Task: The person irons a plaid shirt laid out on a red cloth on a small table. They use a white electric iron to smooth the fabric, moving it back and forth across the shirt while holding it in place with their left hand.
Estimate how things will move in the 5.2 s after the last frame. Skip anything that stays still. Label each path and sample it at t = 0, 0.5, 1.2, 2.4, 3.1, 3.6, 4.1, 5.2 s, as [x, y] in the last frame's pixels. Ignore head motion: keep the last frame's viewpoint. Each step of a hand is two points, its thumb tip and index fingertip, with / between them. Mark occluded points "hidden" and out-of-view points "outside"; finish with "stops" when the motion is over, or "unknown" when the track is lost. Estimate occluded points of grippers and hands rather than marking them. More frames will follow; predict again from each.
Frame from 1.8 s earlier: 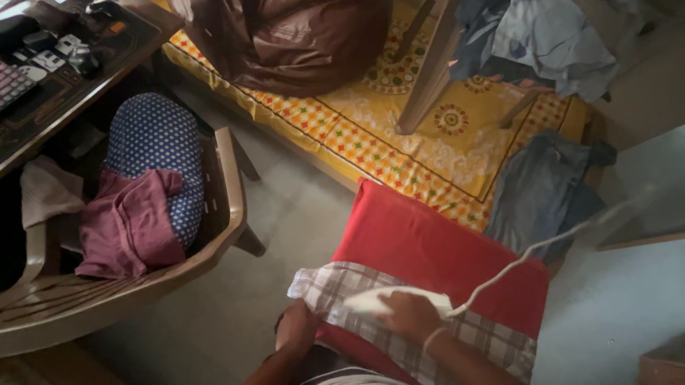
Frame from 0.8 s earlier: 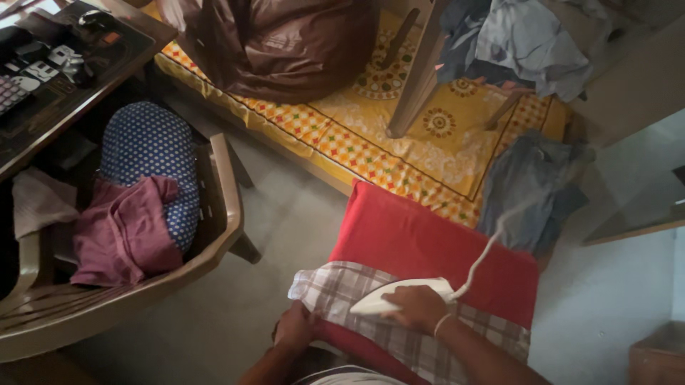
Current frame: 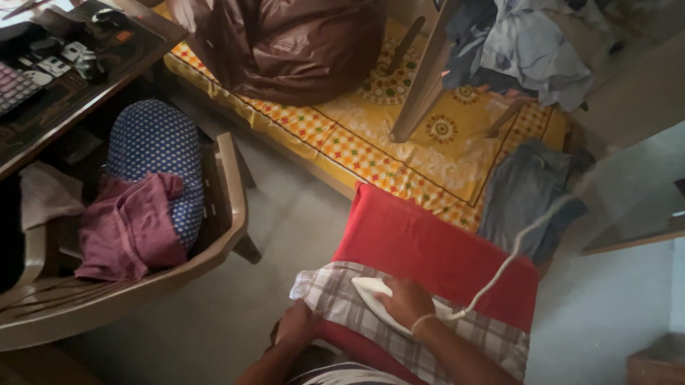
white electric iron: [398, 304] [403, 309] [402, 304] [397, 307] [422, 320] [398, 312] [391, 300] [383, 310]
left hand: [319, 315]/[305, 313] [319, 316]/[305, 314] [314, 317]/[303, 313] [317, 315]/[299, 310] [333, 320]/[340, 274] [327, 316]/[321, 273] [323, 317]/[308, 290] [317, 329]/[304, 310]
right hand: [376, 295]/[383, 282] [377, 311]/[383, 299] [376, 303]/[385, 288] [376, 317]/[379, 296] [402, 314]/[408, 298] [380, 328]/[381, 310] [371, 298]/[379, 280] [368, 327]/[366, 307]

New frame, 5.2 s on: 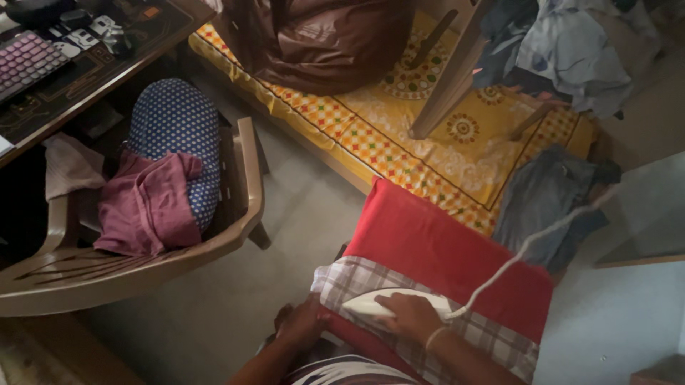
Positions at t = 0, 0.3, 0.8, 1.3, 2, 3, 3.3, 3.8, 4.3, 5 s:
white electric iron: [397, 305] [406, 298] [412, 301] [404, 300] [423, 321] [476, 339] [474, 343] [485, 342] [493, 336] [479, 334]
left hand: [329, 318]/[317, 299] [329, 316]/[320, 299] [327, 316]/[316, 296] [328, 315]/[316, 293] [329, 316]/[320, 295] [328, 310]/[327, 294] [330, 310]/[325, 292] [323, 309]/[317, 292] [314, 309]/[307, 294] [319, 308]/[314, 286]
right hand: [381, 320]/[380, 300] [387, 293]/[395, 274] [393, 294]/[401, 276] [383, 299]/[389, 281] [413, 345]/[402, 325] [462, 337]/[468, 316] [455, 346]/[456, 328] [465, 336]/[471, 323] [481, 319]/[490, 308] [469, 333]/[469, 313]

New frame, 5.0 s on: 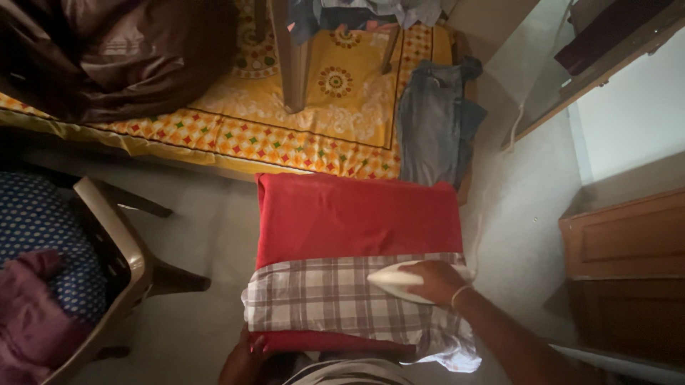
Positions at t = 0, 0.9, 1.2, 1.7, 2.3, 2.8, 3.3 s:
white electric iron: [417, 281] [397, 251] [381, 253] [363, 233] [353, 211] [334, 211] [415, 228]
left hand: [268, 333]/[257, 312] [279, 346]/[263, 311] [300, 357]/[287, 317] [298, 360]/[288, 319] [301, 363]/[288, 319] [303, 359]/[290, 323] [311, 364]/[292, 321]
right hand: [408, 286]/[403, 266] [381, 238]/[385, 224] [366, 252]/[365, 233] [350, 227]/[351, 214] [331, 206]/[331, 189] [312, 207]/[315, 188] [399, 229]/[396, 209]

